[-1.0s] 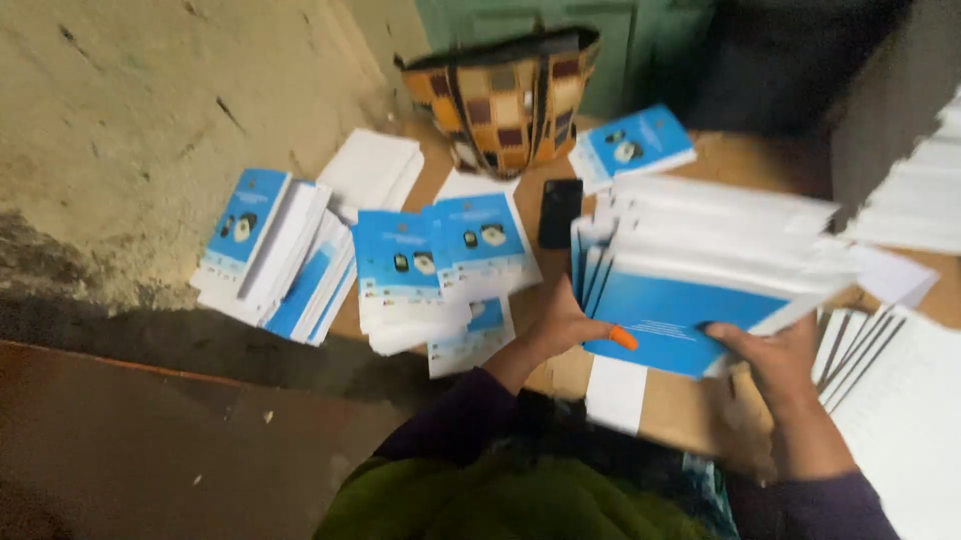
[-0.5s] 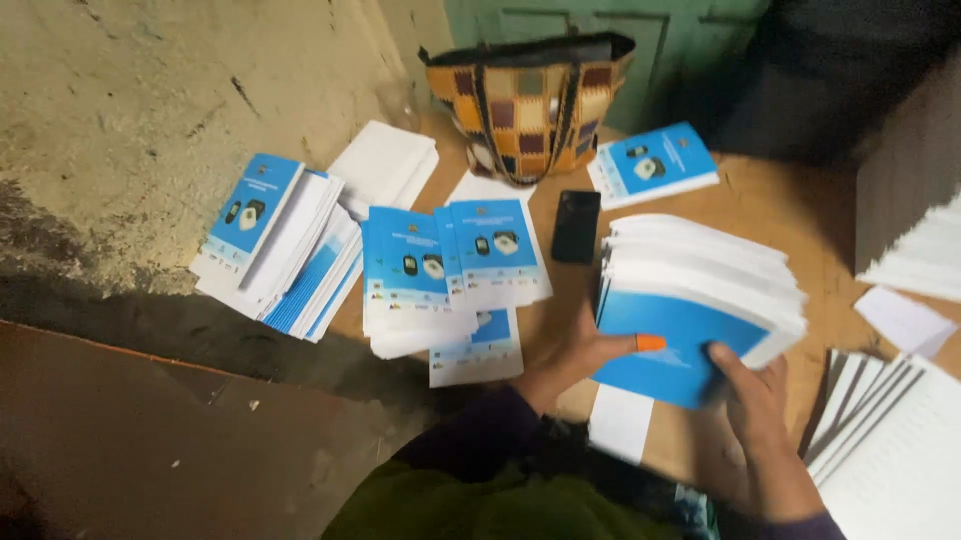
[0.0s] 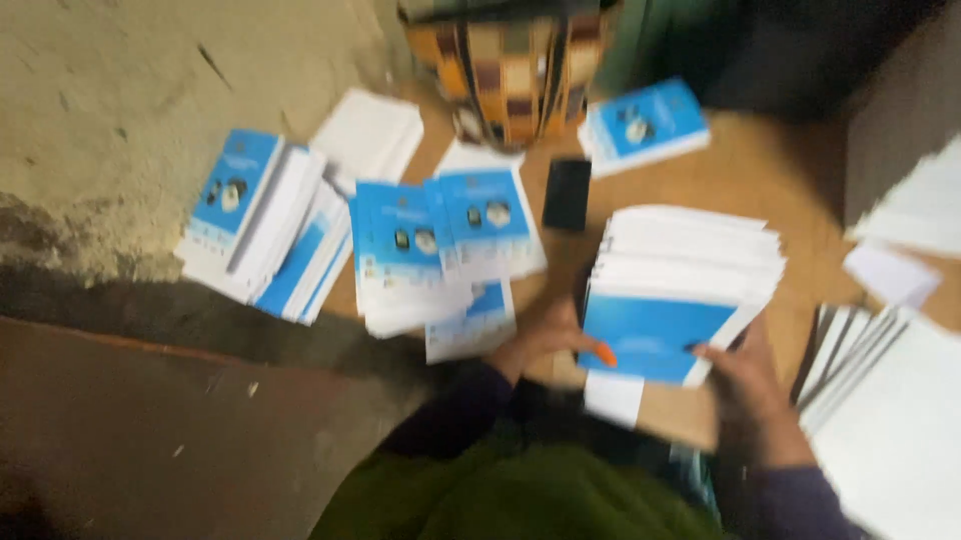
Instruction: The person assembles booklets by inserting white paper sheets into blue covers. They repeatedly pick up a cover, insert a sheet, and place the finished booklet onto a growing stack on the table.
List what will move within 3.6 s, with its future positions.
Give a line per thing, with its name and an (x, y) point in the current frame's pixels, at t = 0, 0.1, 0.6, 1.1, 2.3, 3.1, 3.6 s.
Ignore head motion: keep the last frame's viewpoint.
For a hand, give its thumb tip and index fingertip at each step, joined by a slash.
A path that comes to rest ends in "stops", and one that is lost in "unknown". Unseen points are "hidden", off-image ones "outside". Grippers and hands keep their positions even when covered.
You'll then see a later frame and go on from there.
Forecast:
thick stack of blue-covered booklets: (676, 297) (676, 288) (685, 298) (691, 292) (635, 318) (682, 302) (678, 323)
left hand: (617, 359)/(614, 275) (628, 337)/(620, 288) (624, 370)/(622, 278) (656, 327)/(619, 265) (592, 351)/(573, 276) (638, 336)/(642, 285) (634, 362)/(621, 310)
right hand: (689, 349)/(714, 290) (676, 329)/(702, 285) (691, 346)/(729, 302) (704, 325)/(732, 309) (668, 351)/(670, 274) (699, 355)/(759, 301) (679, 366)/(735, 304)

